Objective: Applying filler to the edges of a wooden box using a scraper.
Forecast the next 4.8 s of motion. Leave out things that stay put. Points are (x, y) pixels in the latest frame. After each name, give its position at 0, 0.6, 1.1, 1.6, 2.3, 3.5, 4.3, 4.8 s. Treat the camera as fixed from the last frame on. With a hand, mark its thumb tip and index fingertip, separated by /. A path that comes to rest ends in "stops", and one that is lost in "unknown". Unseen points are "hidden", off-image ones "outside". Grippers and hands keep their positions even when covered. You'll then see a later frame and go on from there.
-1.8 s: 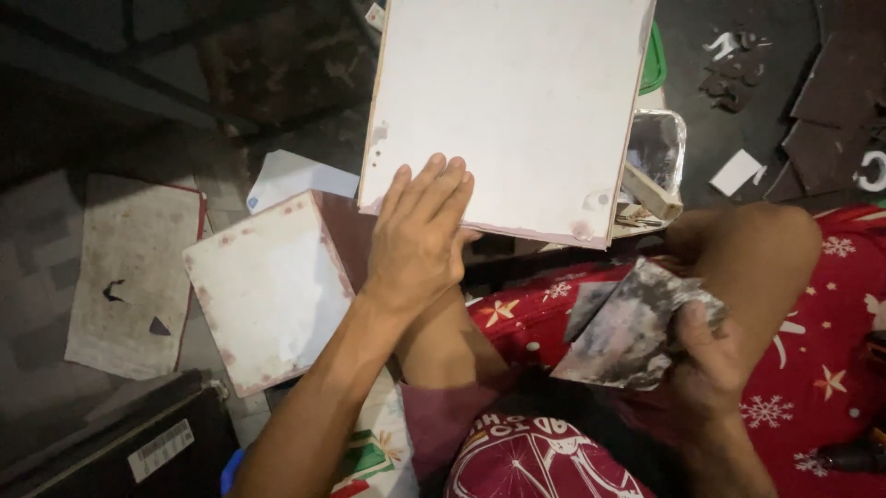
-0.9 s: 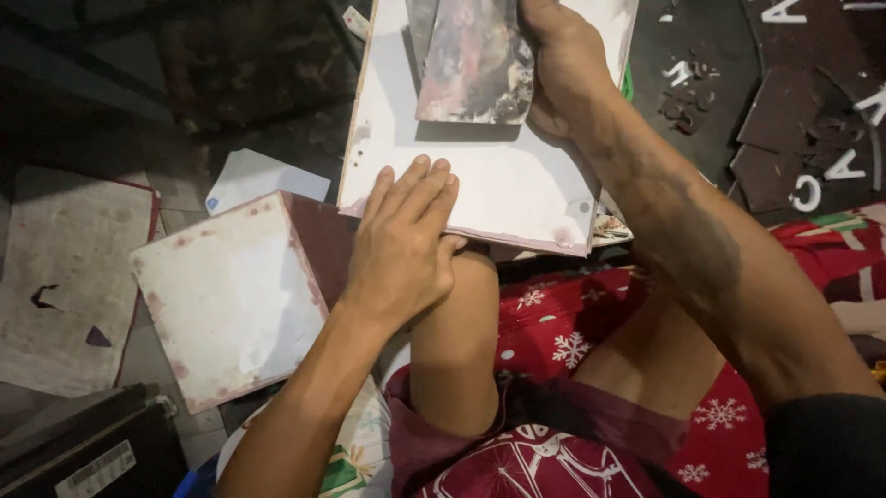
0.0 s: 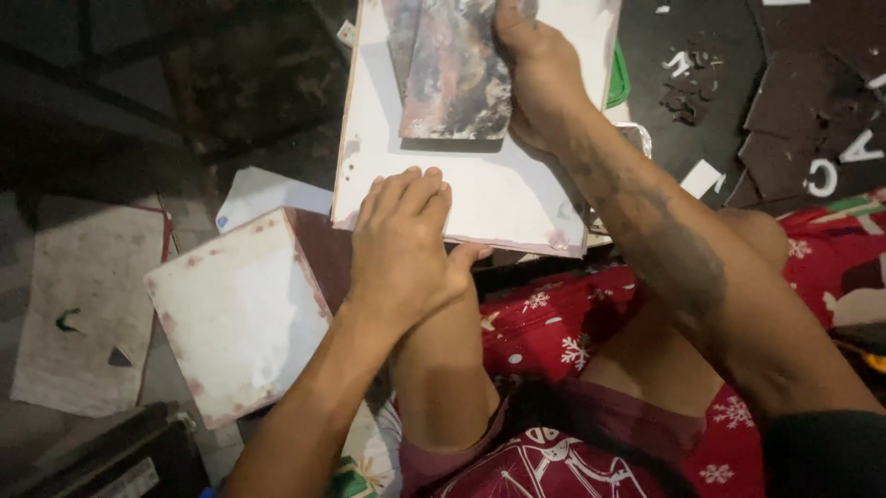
large white wooden box: (479, 100) (485, 83) (484, 85) (484, 81) (483, 88) (477, 79) (472, 77) (466, 84)
mottled stained scraper plate: (460, 62) (462, 68) (468, 55) (465, 58) (463, 58) (546, 155) (514, 333) (502, 329)
smaller gray scraper: (399, 41) (402, 41) (404, 18) (398, 22) (397, 26) (479, 108) (470, 342) (455, 335)
left hand: (481, 253)/(447, 191) (477, 247)/(451, 185) (314, 137)/(317, 130) (351, 162)/(354, 152) (456, 261)/(424, 179) (453, 240)/(424, 197) (453, 235)/(423, 189) (451, 243)/(418, 187)
right hand: (511, 3)/(478, 34) (506, 1)/(473, 42) outside/(478, 35) outside/(478, 37) outside/(482, 39) (622, 71)/(548, 75) (526, 286)/(486, 251) (526, 276)/(486, 285)

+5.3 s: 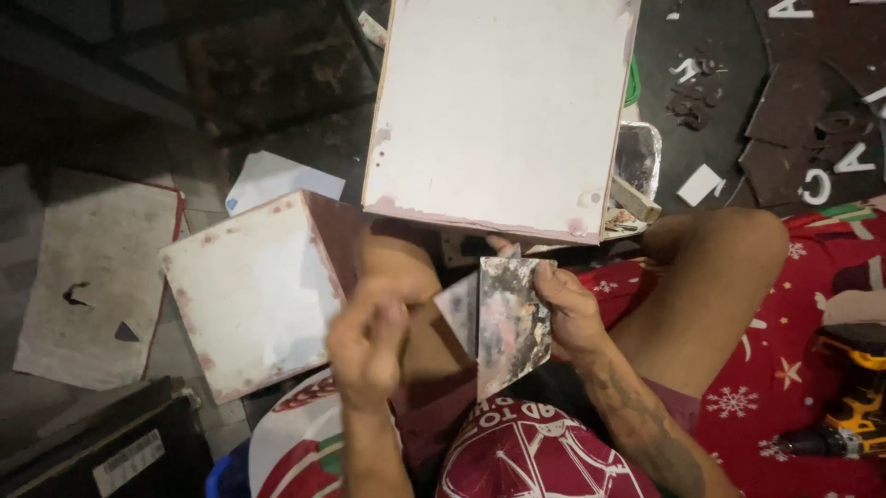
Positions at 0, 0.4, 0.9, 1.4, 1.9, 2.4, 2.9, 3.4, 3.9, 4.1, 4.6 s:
mottled stained scraper plate: (514, 318) (516, 301) (505, 294) (507, 318) (572, 131) (514, 62) (512, 82) stops
smaller gray scraper: (460, 310) (388, 305) (459, 407) (457, 374) (364, 388) (361, 388) (354, 368) (365, 352) (414, 264) (417, 278) hidden
left hand: (392, 301)/(417, 298) (364, 322)/(361, 303) (441, 407)/(428, 376) (439, 380)/(429, 357) (342, 402)/(322, 376) (339, 403)/(322, 376) (342, 391)/(311, 352) (358, 369)/(345, 336) (437, 283)/(455, 239) (447, 307)/(460, 261) (368, 252)/(372, 237)
right hand: (540, 262)/(497, 271) (550, 256)/(499, 242) (557, 259)/(505, 238) (533, 286)/(491, 296) (639, 100)/(632, 86) (545, 34)/(559, 29) (498, 254)/(521, 173) (497, 234)/(521, 180) (495, 233)/(517, 184) stops

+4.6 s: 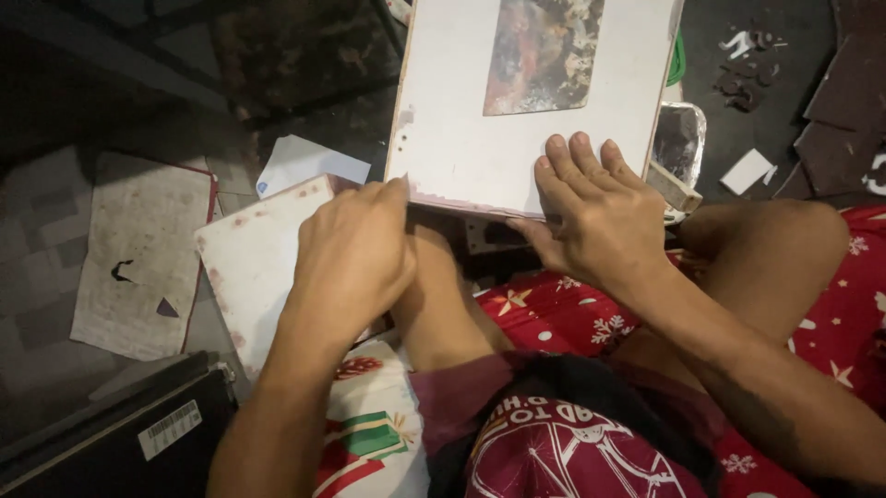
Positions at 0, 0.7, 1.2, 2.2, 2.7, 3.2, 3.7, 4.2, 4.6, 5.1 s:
smaller gray scraper: hidden hidden hidden (376, 147) (339, 148) (357, 153) (375, 159) (394, 165) (381, 127) (354, 135)
left hand: (386, 231)/(390, 215) (511, 252)/(507, 231) (437, 257)/(467, 200) (360, 175)/(397, 141) (347, 195)/(376, 163) (389, 195)/(397, 160) (381, 187)/(400, 139) (372, 182)/(408, 137) (374, 170)/(418, 139) (331, 181)/(385, 160)
right hand: (521, 211)/(545, 162) (520, 210)/(546, 157) (523, 210)/(547, 157) (532, 216)/(546, 160) (531, 212)/(549, 158) (529, 214)/(551, 159) (532, 216)/(551, 159) stops

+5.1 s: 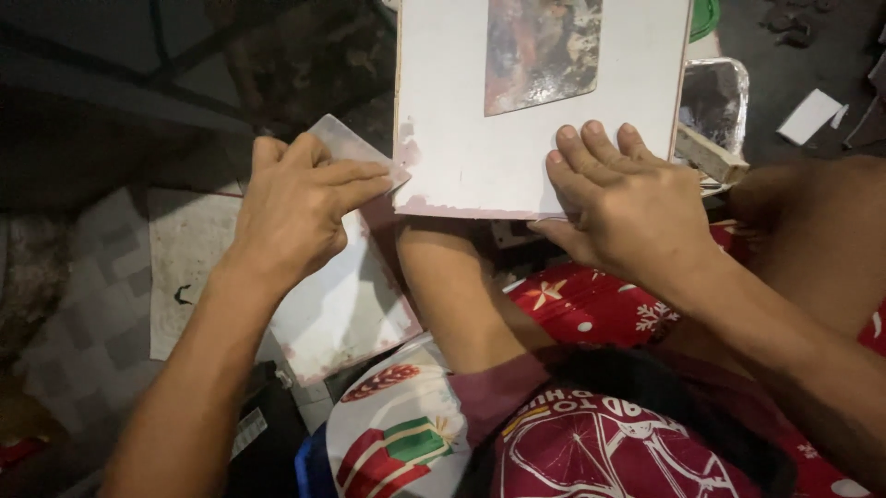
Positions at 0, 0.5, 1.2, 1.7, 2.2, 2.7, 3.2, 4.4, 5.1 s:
smaller gray scraper: (353, 158) (373, 162) (364, 158) (366, 168) (367, 178) (370, 151) (352, 152) (480, 119) (484, 118)
left hand: (337, 206)/(386, 178) (384, 207)/(410, 182) (355, 202)/(400, 154) (397, 224)/(410, 204) (390, 214)/(405, 176) (357, 189)/(398, 140) (354, 207)/(397, 171) (477, 154)/(482, 137) (478, 152)/(482, 132)
right hand: (553, 217)/(562, 155) (554, 218)/(567, 157) (550, 216)/(567, 157) (554, 222)/(570, 159) (555, 223)/(568, 160) (556, 220)/(567, 159) (557, 222)/(570, 158) (550, 225)/(571, 155) (597, 229)/(574, 174)

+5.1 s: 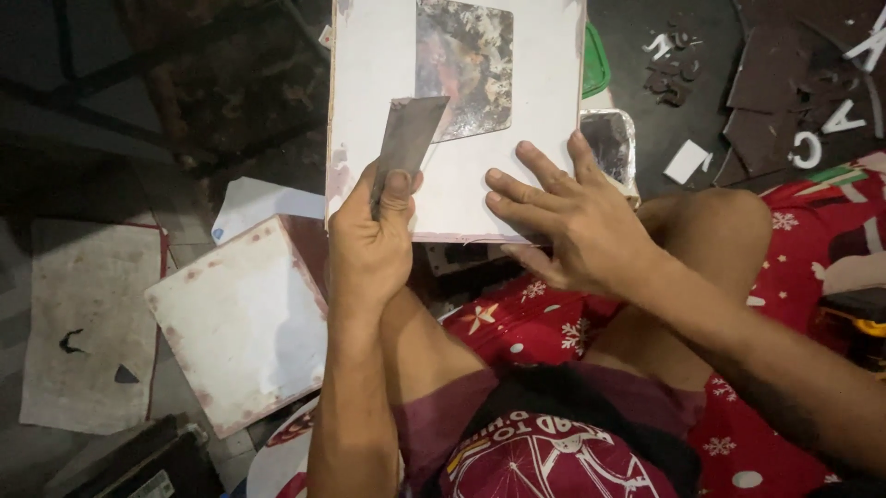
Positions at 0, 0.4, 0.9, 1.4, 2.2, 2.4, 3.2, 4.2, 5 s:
smaller gray scraper: (407, 145) (406, 142) (376, 142) (231, 165) (242, 165) (221, 165) hidden hidden (407, 271)
left hand: (402, 176)/(407, 158) (401, 172)/(405, 159) (377, 181)/(392, 193) (233, 202)/(252, 166) (244, 198)/(243, 175) (238, 209)/(242, 190) (386, 277)/(407, 216) (506, 295)/(520, 262) (427, 331)/(451, 267)
right hand: (517, 245)/(493, 196) (502, 244)/(494, 190) (506, 262)/(621, 189) (480, 247)/(621, 185) (478, 243)/(548, 181) (481, 245)/(548, 184) (485, 239)/(547, 181) (502, 234)/(539, 185) (488, 241)/(547, 184)

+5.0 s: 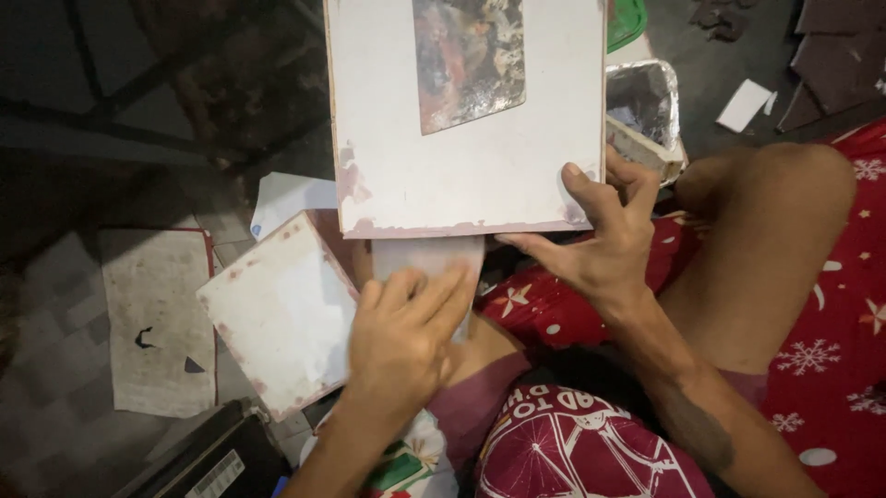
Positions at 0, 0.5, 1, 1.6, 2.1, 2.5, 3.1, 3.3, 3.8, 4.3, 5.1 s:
large white wooden box: (468, 83) (470, 89) (462, 97) stops
smaller gray scraper: (426, 274) (462, 250) (499, 226) (445, 253) (405, 273) (392, 273) (367, 191) (339, 195) (377, 212) (421, 200) (372, 213)
left hand: (450, 331)/(470, 268) (431, 285)/(430, 223) (523, 280)/(517, 255) (408, 323)/(449, 254) (433, 303)/(447, 254) (377, 312)/(421, 272) (347, 249)/(396, 197) (330, 248)/(364, 205) (382, 266)/(419, 241) (434, 253)/(461, 237) (378, 269)/(400, 244)
right hand: (509, 234)/(567, 172) (509, 231)/(565, 174) (517, 229)/(561, 181) (508, 241)/(564, 184) (508, 237)/(556, 180) (504, 234)/(562, 179) (497, 235)/(500, 185) (496, 234)/(498, 187) (474, 233)/(497, 197) (485, 235)/(494, 200) (479, 236)/(491, 200)

